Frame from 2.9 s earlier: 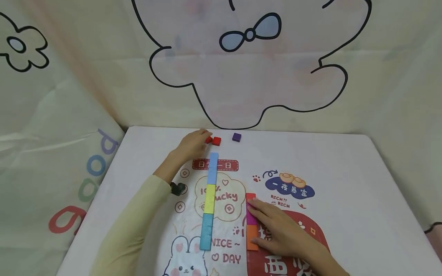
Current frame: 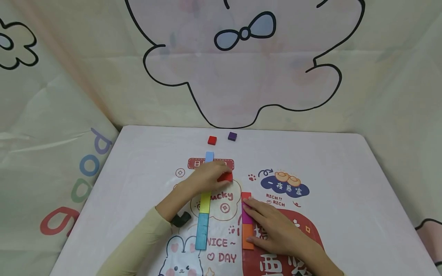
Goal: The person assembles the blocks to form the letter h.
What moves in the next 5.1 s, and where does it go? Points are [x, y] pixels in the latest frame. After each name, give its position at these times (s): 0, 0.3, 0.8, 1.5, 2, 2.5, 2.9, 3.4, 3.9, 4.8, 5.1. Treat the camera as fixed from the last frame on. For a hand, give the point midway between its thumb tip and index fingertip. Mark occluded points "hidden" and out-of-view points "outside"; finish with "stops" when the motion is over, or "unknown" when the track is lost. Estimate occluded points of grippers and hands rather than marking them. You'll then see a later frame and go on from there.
left hand: [234, 179] [234, 180] [233, 181] [232, 184] [232, 184] [233, 184] [232, 173] [226, 154] [220, 145] [219, 139] [218, 139]

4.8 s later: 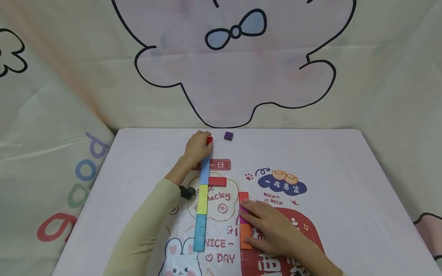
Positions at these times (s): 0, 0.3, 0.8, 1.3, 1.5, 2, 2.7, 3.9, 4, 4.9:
small red square block: [209, 140] [209, 139] [208, 141] [208, 142] [218, 147] [233, 175] [231, 181] stops
left hand: [214, 139] [213, 139] [211, 140] [213, 142] [224, 148] [239, 175] [238, 183] [237, 184] [237, 182] [236, 141]

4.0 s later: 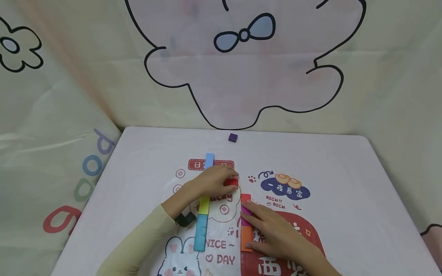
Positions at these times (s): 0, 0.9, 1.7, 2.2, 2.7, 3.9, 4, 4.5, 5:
small purple square block: [233, 138] [233, 138] [235, 138] [234, 141] [234, 149] [246, 182] [247, 183] [247, 187] [246, 188]
left hand: [240, 183] [240, 142] [241, 138] [240, 143] [238, 150] [253, 185] [253, 186] [252, 191] [252, 192]

